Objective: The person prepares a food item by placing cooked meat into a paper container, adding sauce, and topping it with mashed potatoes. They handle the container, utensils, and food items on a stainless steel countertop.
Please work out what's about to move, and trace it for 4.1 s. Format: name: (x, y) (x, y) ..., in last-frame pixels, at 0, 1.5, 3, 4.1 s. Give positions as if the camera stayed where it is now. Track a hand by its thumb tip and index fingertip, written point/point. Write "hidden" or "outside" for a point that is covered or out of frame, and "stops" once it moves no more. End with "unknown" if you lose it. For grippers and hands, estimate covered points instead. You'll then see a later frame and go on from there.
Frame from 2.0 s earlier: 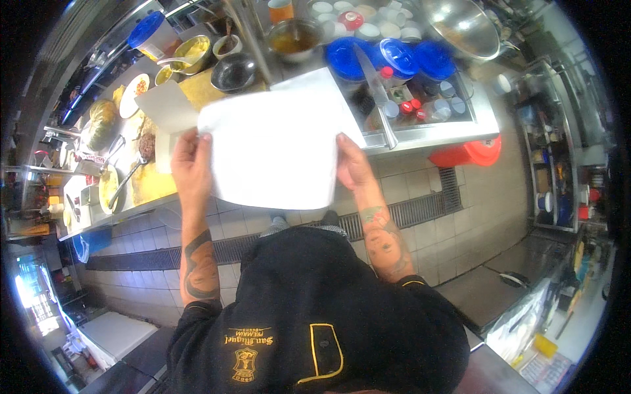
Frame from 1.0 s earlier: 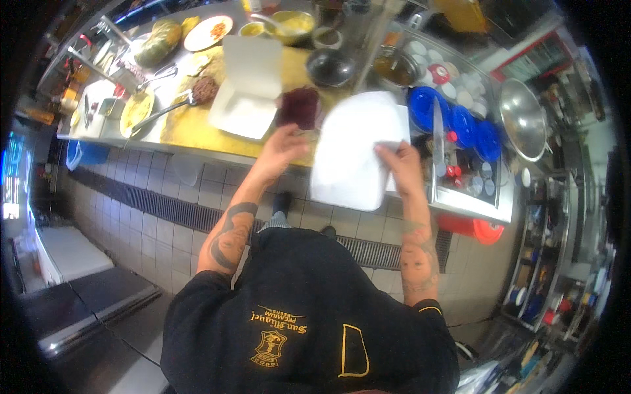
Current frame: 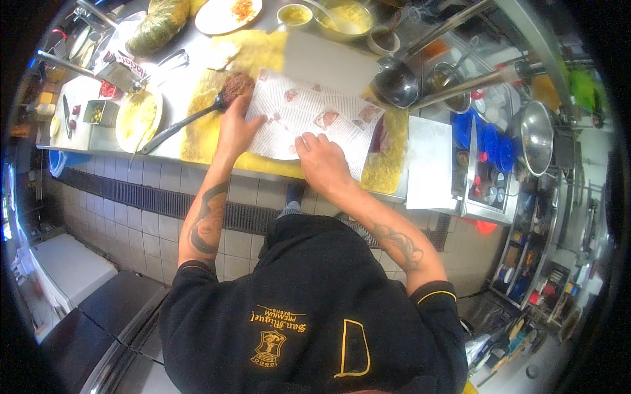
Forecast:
printed wrapping paper sheet: (311, 120) (408, 180) (97, 218) (283, 291)
left hand: (262, 117)/(249, 96) (350, 202)/(319, 172) (75, 223)/(72, 216) (236, 275)/(236, 261)
right hand: (308, 157)/(302, 144) (451, 180)/(450, 164) (98, 178)/(97, 174) (335, 292)/(342, 275)

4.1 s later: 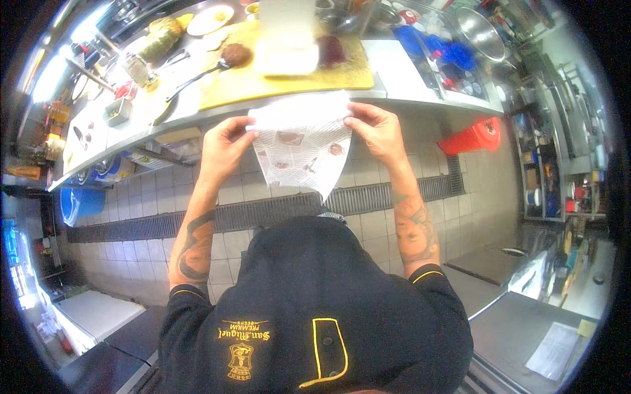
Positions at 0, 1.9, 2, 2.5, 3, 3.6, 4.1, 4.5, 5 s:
printed wrapping paper sheet: (301, 143) (301, 108) (299, 109) (289, 109) (289, 109) (346, 126) (399, 139) (417, 122) (420, 116)
left hand: (253, 136)/(252, 122) (264, 89)/(263, 97) (260, 90)/(260, 98) (261, 92)/(254, 81) (259, 94)/(252, 84) (349, 92)/(356, 74) (403, 96)/(402, 96) (423, 90)/(424, 88) (408, 95)/(409, 91)
right hand: (346, 121)/(346, 108) (314, 141)/(320, 142) (311, 142)/(317, 143) (304, 138)/(316, 142) (310, 136)/(322, 139) (377, 150)/(388, 145) (427, 158)/(430, 151) (433, 104)/(431, 101) (440, 94)/(440, 101)

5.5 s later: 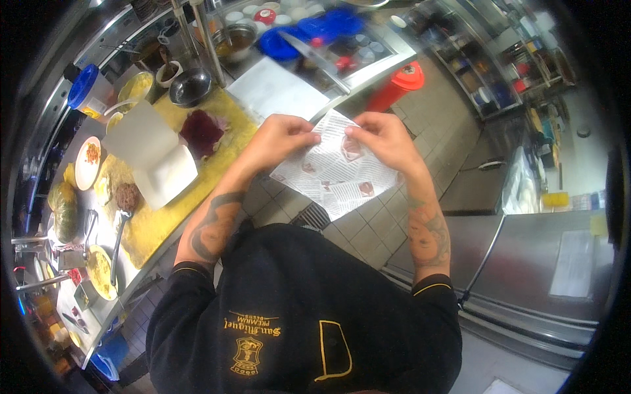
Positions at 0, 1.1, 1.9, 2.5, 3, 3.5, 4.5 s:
printed wrapping paper sheet: (335, 165) (336, 163) (307, 106) (276, 88) (270, 106) (278, 118) (276, 118)
large steel chef's knife: (315, 61) (315, 61) (315, 61) (315, 61) (315, 61) (310, 62) (362, 124)
left hand: (316, 140)/(313, 138) (331, 138)/(328, 130) (292, 79)/(290, 76) (228, 73)/(226, 69) (318, 108)/(313, 97) (292, 113)/(276, 99) (295, 103)/(275, 92)
right hand: (347, 130)/(347, 131) (348, 130)/(345, 129) (390, 131)/(388, 125) (358, 109)/(358, 111) (285, 92)/(282, 94) (330, 88)/(336, 82) (397, 139)/(396, 133)

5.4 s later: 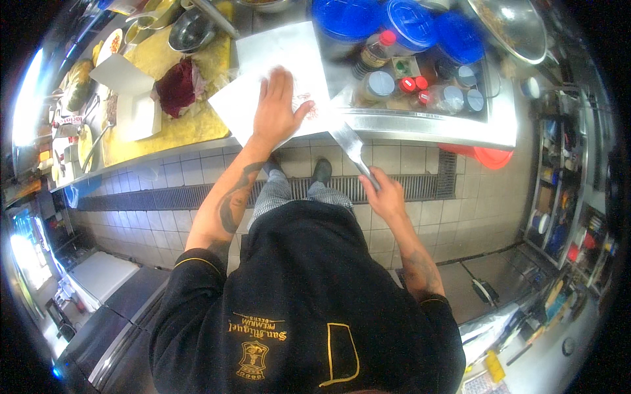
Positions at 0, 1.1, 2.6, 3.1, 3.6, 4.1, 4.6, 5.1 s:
printed wrapping paper sheet: (268, 108) (268, 109) (280, 115) (275, 106) (264, 107) (175, 135) (133, 124) (133, 114)
large steel chef's knife: (347, 141) (340, 126) (369, 54) stops
small printed paper scrap: hidden hidden (295, 72) (278, 26) (269, 35) (262, 50) (255, 65) (255, 65)
left hand: (311, 104)/(287, 73) (311, 104)/(284, 73) (278, 69)/(278, 65) (255, 9)/(260, 13) (265, 36)/(259, 19) (170, 142)/(166, 126) (125, 109)/(124, 103) (122, 110)/(124, 106)
right hand: (362, 179)/(370, 170) (353, 161)/(362, 153) (377, 99)/(386, 101) (326, 108)/(338, 83) (279, 151)/(268, 123) (188, 94)/(167, 80) (151, 115)/(158, 89) (209, 134)/(227, 110)

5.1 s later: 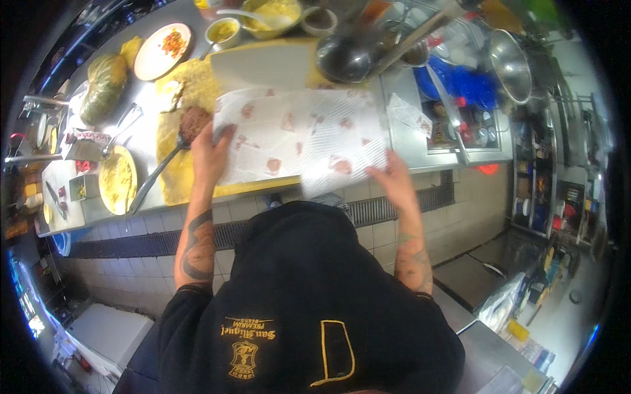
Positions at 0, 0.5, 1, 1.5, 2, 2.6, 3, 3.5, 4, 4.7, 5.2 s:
white hinged takeout box: (261, 79) (261, 79) (263, 100) (266, 108) (256, 106) (243, 115) (248, 111) (250, 114) (251, 113) (248, 110) (252, 104)
printed wrapping paper half-sheet: (343, 140) (405, 122) stops
left hand: (232, 128)/(227, 123) (232, 137)/(221, 139) (238, 132)/(216, 119) (231, 148)/(249, 125) (230, 141)/(241, 122) (234, 153)/(232, 136) (252, 150)/(253, 128) (235, 154)/(232, 139) (247, 152)/(252, 125) (237, 124)/(237, 123) (233, 113)/(235, 105)
right hand: (368, 168)/(375, 147) (428, 129)/(441, 119) (269, 150)/(263, 137) (282, 143)/(276, 138) (282, 145)/(274, 133) (274, 135)/(275, 133) (282, 136)/(278, 128) (294, 130)/(290, 117) (283, 147)/(276, 116) (287, 151)/(276, 122) (284, 155)/(277, 124)

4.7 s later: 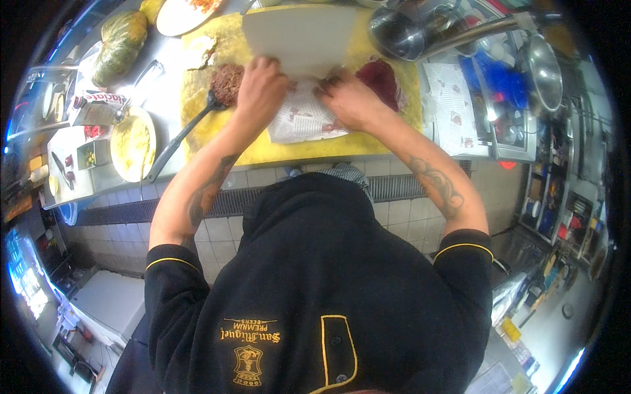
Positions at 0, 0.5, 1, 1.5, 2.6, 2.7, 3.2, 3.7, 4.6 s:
printed wrapping paper sheet: (304, 108) (299, 104) (296, 103) (296, 101) (300, 107) (299, 106) (295, 102) (303, 97) (298, 97)
white hinged takeout box: (301, 72) (301, 67) (299, 69) (304, 67) (320, 75) (321, 74) (320, 70) (318, 70) (307, 65)
left hand: (278, 87)/(277, 85) (274, 74)/(278, 66) (272, 73)/(276, 64) (269, 66)/(270, 59) (268, 102)/(268, 97) (267, 99)/(267, 94) (261, 116)/(267, 80) (259, 106)/(266, 82) (267, 104)/(270, 94)
right hand: (328, 120)/(319, 88) (325, 124)/(320, 91) (325, 116)/(327, 102) (325, 120)/(336, 94) (323, 130)/(318, 99) (322, 131)/(318, 100) (313, 128)/(323, 104) (297, 140)/(293, 128) (318, 119)/(317, 111)

